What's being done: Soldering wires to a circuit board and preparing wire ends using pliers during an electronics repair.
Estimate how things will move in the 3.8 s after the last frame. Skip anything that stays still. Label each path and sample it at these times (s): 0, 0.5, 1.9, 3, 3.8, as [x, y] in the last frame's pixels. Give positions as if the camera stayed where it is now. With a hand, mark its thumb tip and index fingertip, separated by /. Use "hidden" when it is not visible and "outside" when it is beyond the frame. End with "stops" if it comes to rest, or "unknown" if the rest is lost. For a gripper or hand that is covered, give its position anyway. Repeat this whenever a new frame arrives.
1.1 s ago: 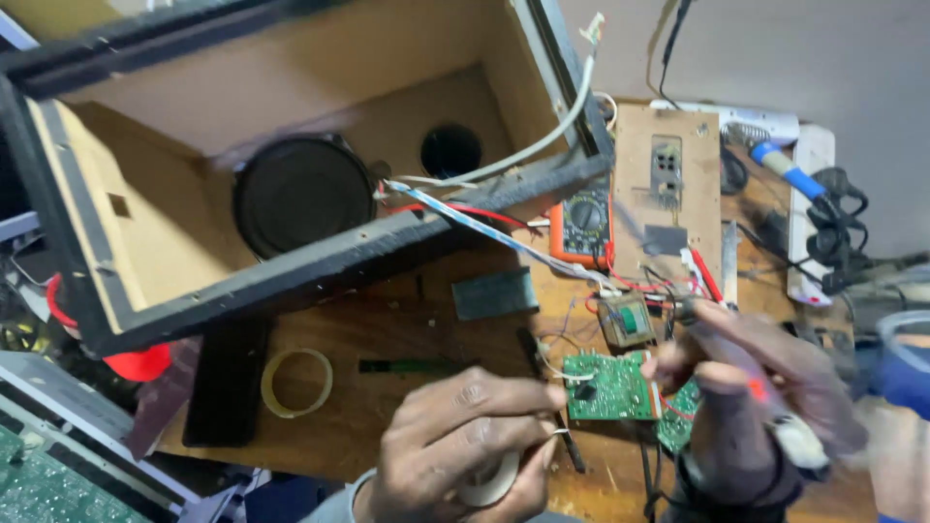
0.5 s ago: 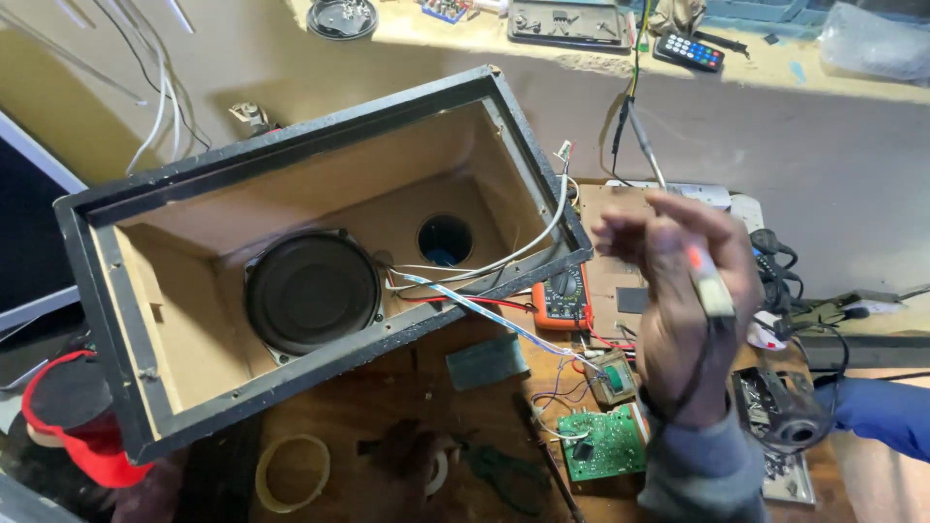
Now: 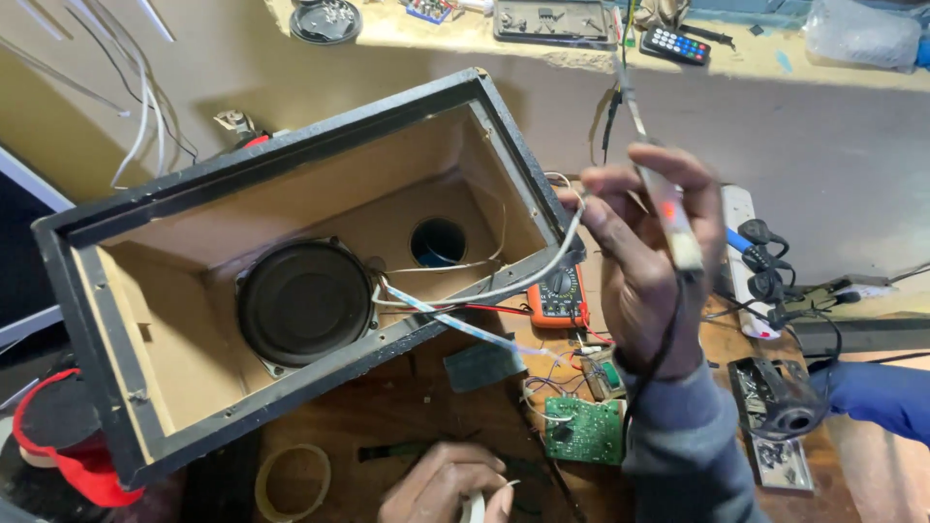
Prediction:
soldering iron with red indicator light: [651, 174] [810, 374] outside outside outside
white solder wire spool: [474, 510] outside outside outside outside
grey cable: [509, 291] [502, 366] [532, 371] [530, 380] [530, 383]
left hand: [512, 475]/[508, 492] [666, 454]/[660, 470] [671, 473]/[661, 467] [678, 490]/[666, 493] [676, 497]/[666, 496]
right hand: [594, 210]/[643, 159] [751, 474]/[795, 423] outside outside outside

